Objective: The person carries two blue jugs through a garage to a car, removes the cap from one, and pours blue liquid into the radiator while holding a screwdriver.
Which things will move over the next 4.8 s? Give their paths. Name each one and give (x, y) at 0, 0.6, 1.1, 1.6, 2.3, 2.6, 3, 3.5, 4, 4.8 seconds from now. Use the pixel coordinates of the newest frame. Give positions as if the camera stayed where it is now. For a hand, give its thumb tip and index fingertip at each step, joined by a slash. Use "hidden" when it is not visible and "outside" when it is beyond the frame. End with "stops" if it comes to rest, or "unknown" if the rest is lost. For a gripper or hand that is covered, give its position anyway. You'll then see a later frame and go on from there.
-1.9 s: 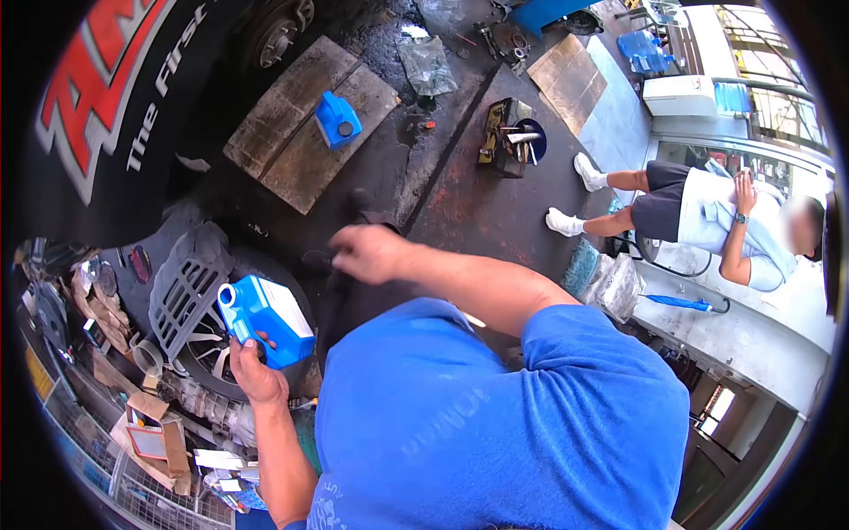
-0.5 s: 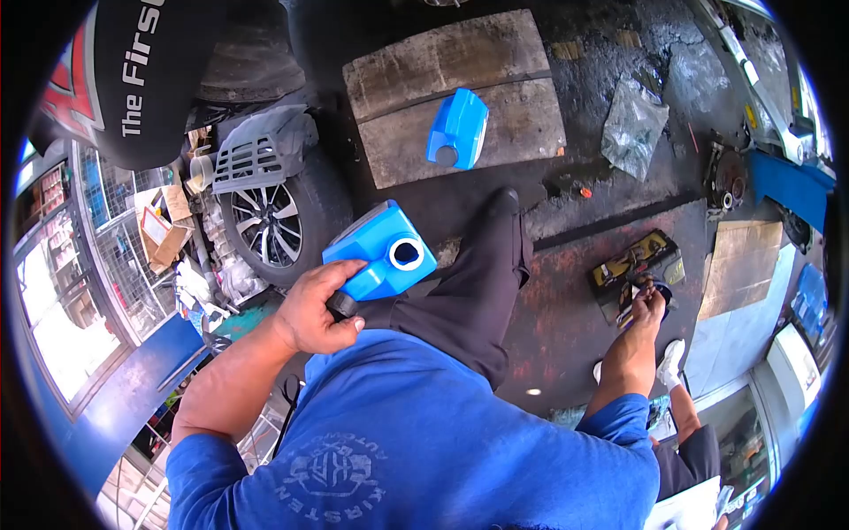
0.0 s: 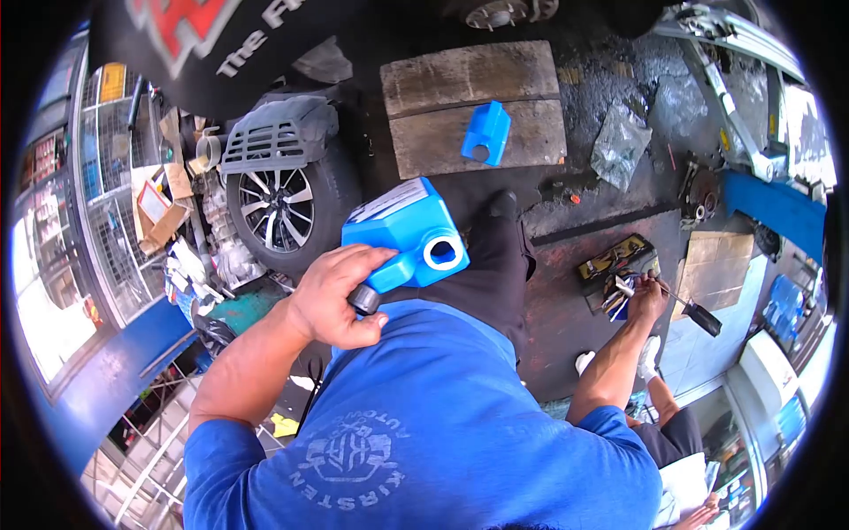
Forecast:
blue coolant jug: (405, 238) (247, 269) (190, 255) (245, 241) (457, 203) (464, 185) (440, 151) hidden hidden hidden
black plastic jug cap: (363, 299) (240, 307) (191, 281) (208, 268) (405, 229) (414, 213) (302, 210) hidden hidden hidden
black-handled screwdriver: (692, 311) (690, 322) (582, 253) (610, 254) (633, 276) hidden hidden hidden hidden hidden
left hand: (376, 318)/(390, 255) (248, 326)/(246, 276) (195, 296)/(194, 255) (222, 278)/(227, 235) (427, 246)/(415, 197) (432, 228)/(432, 180) (425, 203)/(421, 120) unknown
right hand: (652, 277)/(659, 275) (655, 263)/(639, 258) (541, 238)/(537, 242) (559, 278)/(552, 285) (626, 277)/(627, 276) (636, 274)/(635, 277) (412, 262)/(501, 202) unknown

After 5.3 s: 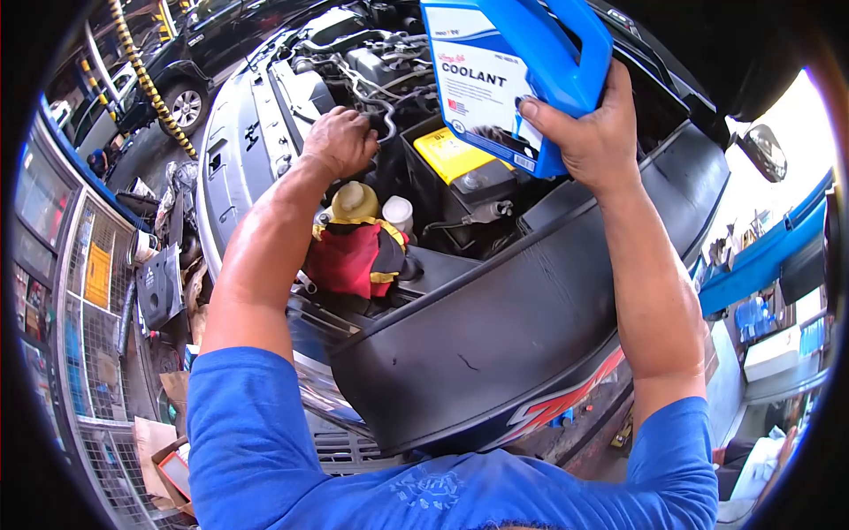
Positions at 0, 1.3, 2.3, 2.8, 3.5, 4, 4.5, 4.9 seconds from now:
blue coolant jug: (515, 77) (562, 89) (561, 80) (542, 80) (490, 88) (465, 97) (442, 77) (432, 87)
metal radiator cap: hidden hidden hidden hidden (280, 177) (293, 215) (285, 215) (285, 215)
left hand: (373, 135)/(362, 132) (366, 133)/(362, 128) (373, 144)/(369, 133) (377, 145)/(359, 149) (276, 166)/(284, 161) (281, 214)/(277, 197) (468, 134)/(412, 118) (451, 141)/(415, 116)
right hand: (523, 107)/(574, 58) (570, 113)/(599, 74) (564, 104)/(593, 71) (544, 116)/(586, 65) (500, 129)/(545, 72) (483, 143)/(522, 76) (472, 127)/(498, 59) (462, 142)/(484, 70)

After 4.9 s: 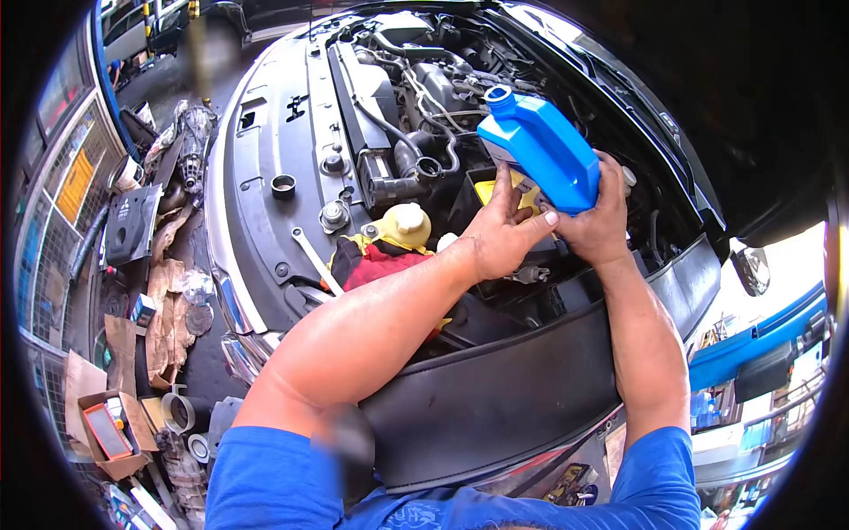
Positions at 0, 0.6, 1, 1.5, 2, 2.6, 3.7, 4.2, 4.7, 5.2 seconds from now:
left hand: (553, 211)/(506, 165) (509, 207)/(452, 174) (504, 209)/(447, 173) (440, 180)/(437, 177) (407, 175)/(414, 161) stops
right hand: (543, 208)/(595, 157) (546, 212)/(585, 163) (546, 210)/(579, 160) stops

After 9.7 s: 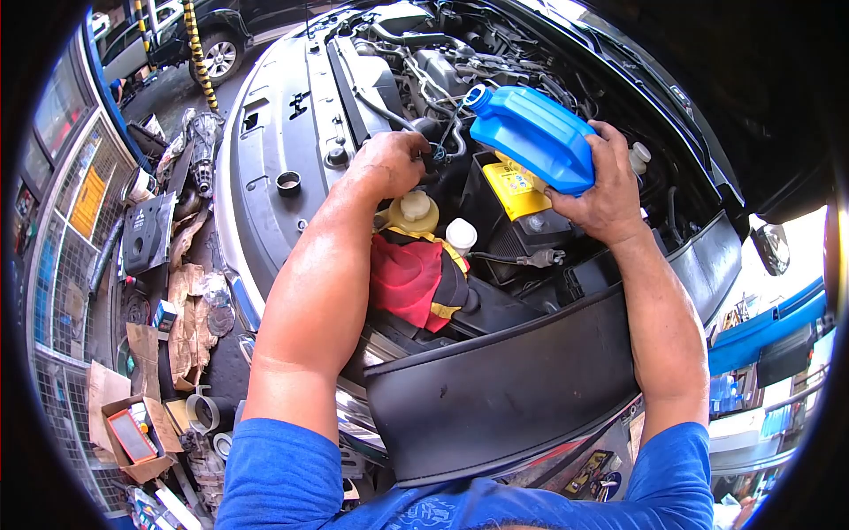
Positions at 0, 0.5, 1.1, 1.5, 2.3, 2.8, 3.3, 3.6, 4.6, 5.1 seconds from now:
blue coolant jug: (532, 138) (532, 138) (532, 138) (532, 138) (546, 127) (580, 149) (504, 287) (491, 323) (506, 317) (605, 377)
left hand: (414, 168)/(422, 150) (414, 167)/(420, 151) (414, 167)/(421, 150) (414, 167)/(422, 150) (420, 167)/(421, 152) (505, 213)/(472, 78) (455, 351)/(378, 202) (446, 366)/(367, 250) (459, 352)/(380, 244) (529, 408)/(489, 279)

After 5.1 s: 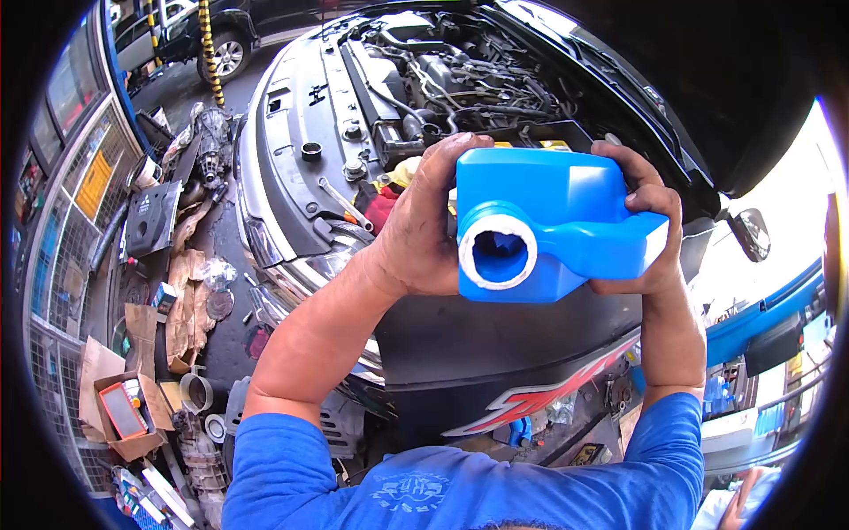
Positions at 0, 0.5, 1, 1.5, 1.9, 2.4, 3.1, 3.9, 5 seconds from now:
blue coolant jug: (550, 223) (695, 308) (706, 417) (700, 448) (690, 448) (683, 440) (693, 396) (690, 397) (651, 466)
left hand: (504, 272)/(462, 136) (509, 323)/(509, 292) (480, 197)/(452, 183) (391, 119)/(368, 117) (404, 133)/(394, 119) (641, 369)/(656, 354) (553, 446)/(550, 437) (556, 461)/(551, 451) (648, 427)/(647, 449)
right hand: (580, 268)/(630, 200) (681, 357)/(739, 325) (695, 443)/(731, 426) (701, 461)/(717, 460) (675, 474)/(709, 464) (683, 457)/(708, 449) (690, 414)/(715, 402) (686, 419)/(711, 404) (656, 477)/(685, 468)

